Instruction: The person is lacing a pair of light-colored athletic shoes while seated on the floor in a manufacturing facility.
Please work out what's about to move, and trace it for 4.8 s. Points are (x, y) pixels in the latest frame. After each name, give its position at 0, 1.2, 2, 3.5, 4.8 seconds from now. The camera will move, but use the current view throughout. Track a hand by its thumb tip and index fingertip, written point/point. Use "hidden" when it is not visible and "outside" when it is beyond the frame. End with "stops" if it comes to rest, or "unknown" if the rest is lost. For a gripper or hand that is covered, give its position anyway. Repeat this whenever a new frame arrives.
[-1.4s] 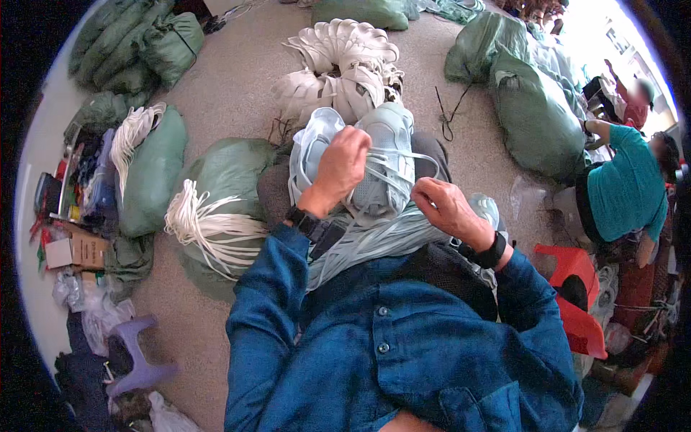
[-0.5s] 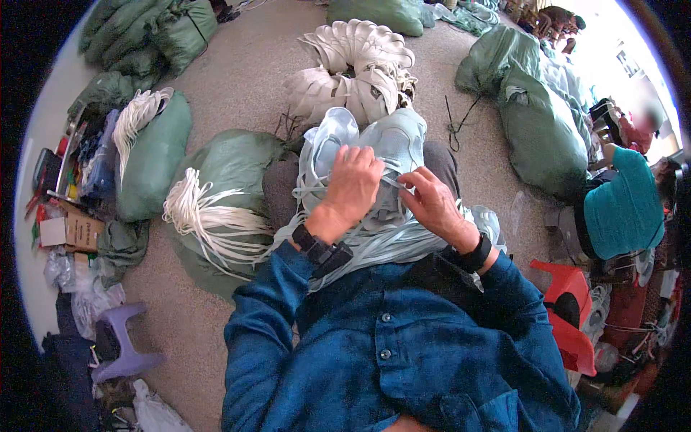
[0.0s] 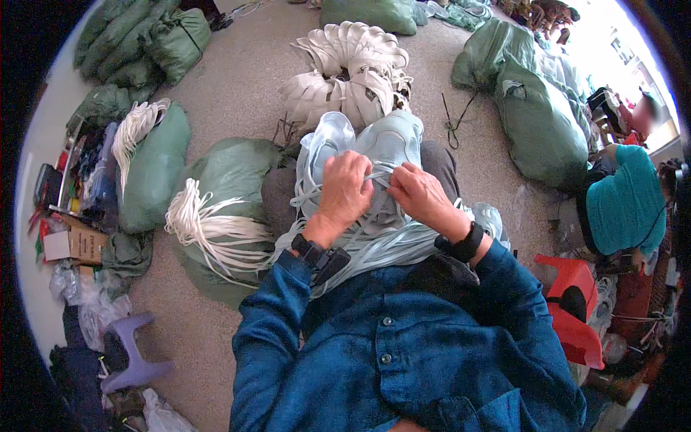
left hand: (369, 182)/(367, 171) (360, 173)/(366, 166) (374, 183)/(376, 178) (366, 172)/(374, 160) (362, 189)/(356, 179)
right hand: (392, 190)/(399, 183) (409, 194)/(412, 192) (399, 198)/(407, 197) (395, 195)/(407, 197) (404, 191)/(404, 190)

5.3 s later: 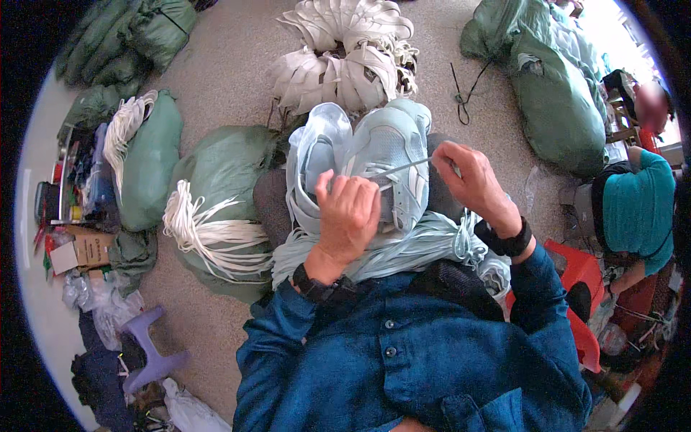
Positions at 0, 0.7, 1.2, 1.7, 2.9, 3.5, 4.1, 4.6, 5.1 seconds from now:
light blue sneaker: (389, 162) (393, 165) (393, 165) (393, 165) (391, 156) (402, 155) (396, 164) (391, 172) (395, 166)
light blue shoelace: (387, 173) (379, 185) (383, 183) (394, 165) (362, 179) (367, 183) (380, 195) (382, 187) (394, 187)
left hand: (377, 196)/(376, 191) (272, 186)/(276, 177) (256, 187)/(261, 179) (392, 216)/(388, 201) (405, 203)/(400, 189) (387, 195)/(395, 189) (306, 212)/(318, 213) (356, 217)/(349, 210) (383, 199)/(381, 194)
right hand: (437, 163)/(440, 163) (462, 214)/(460, 223) (567, 196)/(564, 215) (594, 198)/(590, 193) (406, 200)/(405, 192) (398, 200)/(414, 197) (416, 199)/(425, 186) (411, 187)/(414, 182) (406, 198)/(412, 187)

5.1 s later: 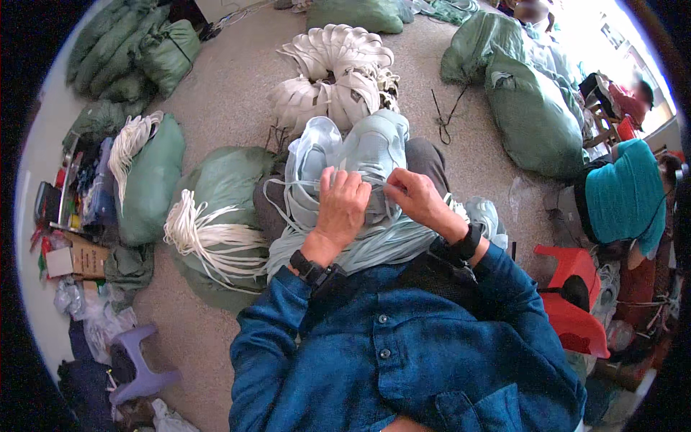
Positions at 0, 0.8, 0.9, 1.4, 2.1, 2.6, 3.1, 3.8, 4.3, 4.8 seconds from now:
light blue shoelace: (375, 184) (364, 187) (365, 186) (369, 177) (376, 179) (375, 180) (368, 176) (362, 169) (373, 181) (380, 184)
left hand: (366, 194)/(364, 189) (283, 271)/(282, 264) (310, 255)/(308, 242) (349, 196)/(354, 179) (339, 192)/(341, 184) (347, 178)/(346, 178) (355, 184)/(348, 179) (347, 189)/(344, 177) (347, 190)/(341, 189) (357, 186)/(355, 173)
right hand: (386, 193)/(390, 184) (393, 192)/(392, 175) (392, 193)/(390, 174) (380, 187)/(375, 171) (477, 148)/(468, 151) (449, 164)/(445, 157) (368, 195)/(358, 187) (358, 187)/(362, 182) (432, 200)/(438, 200) (470, 193)/(476, 196)

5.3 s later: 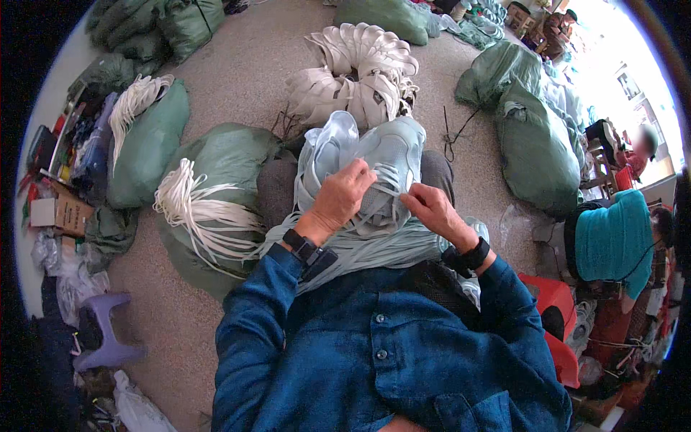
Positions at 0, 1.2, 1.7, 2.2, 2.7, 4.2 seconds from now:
light blue shoelace: (387, 185) (390, 186) (392, 188) (392, 177) (352, 196) (384, 182)
left hand: (366, 184)/(373, 175) (360, 224)/(363, 217) (366, 226)/(364, 212) (371, 233)/(366, 219) (381, 212)/(377, 204) (370, 206)/(375, 202)
right hand: (404, 197)/(414, 204) (416, 205)/(415, 209) (424, 208)/(423, 213) (403, 154)/(402, 167) (325, 113)/(312, 98) (400, 206)/(408, 193)

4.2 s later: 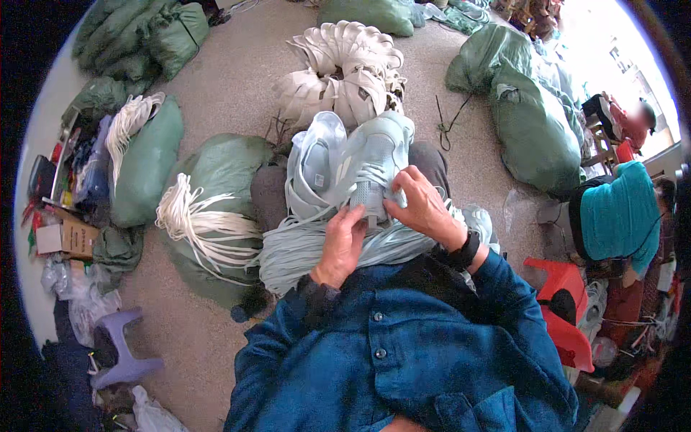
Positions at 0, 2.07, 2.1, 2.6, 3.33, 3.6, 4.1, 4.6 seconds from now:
light blue sneaker: (376, 164) (375, 168) (374, 167) (376, 166) (372, 172) (373, 165) (376, 178) (377, 184)
light blue shoelace: (374, 178) (376, 179) (376, 178) (376, 177) (361, 187) (365, 187) (342, 183) (257, 225)
left hand: (361, 203)/(366, 199) (360, 195)/(373, 188) (360, 195)/(373, 188) (366, 198)/(376, 190) (373, 201)/(370, 185) (372, 200)/(370, 186) stops
right hand: (391, 201)/(398, 187) (391, 189)/(394, 192) (391, 188)/(394, 191) (389, 188)/(388, 183) (354, 161)/(356, 157) (364, 181)/(364, 175) (309, 147)/(312, 144) (156, 167)/(152, 169)

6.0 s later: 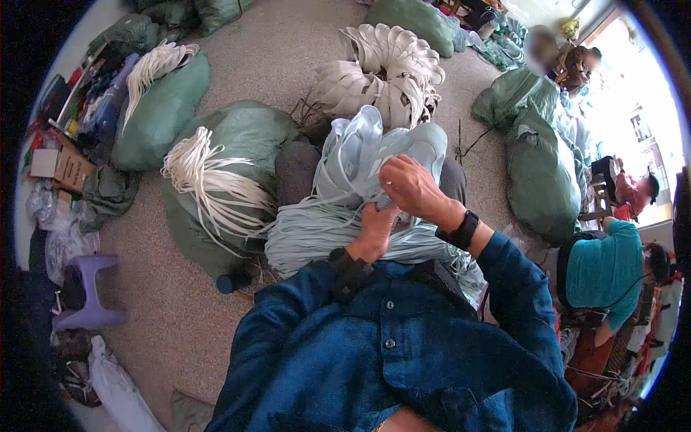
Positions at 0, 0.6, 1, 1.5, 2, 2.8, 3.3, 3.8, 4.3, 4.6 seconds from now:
light blue shoelace: (385, 186) (402, 180) (395, 178) (406, 182) (408, 181) (404, 181) (418, 198) (410, 180) (404, 183) (400, 191)
left hand: (400, 201)/(397, 193) (395, 188)/(394, 184) (394, 188)/(395, 184) (390, 184)/(392, 183) (399, 201)/(397, 189) (400, 201)/(405, 192) (397, 191)/(398, 185) (398, 193)/(398, 185) (398, 183)/(400, 179) (396, 189)/(398, 184)
right hand: (387, 182)/(384, 175) (412, 187)/(409, 176) (394, 179)/(393, 174) (477, 228)/(481, 225) (414, 194)/(419, 192) (411, 194)/(416, 196) (468, 222)/(469, 226) (439, 156)/(436, 160) (404, 180)/(406, 175) (404, 188)/(409, 185)

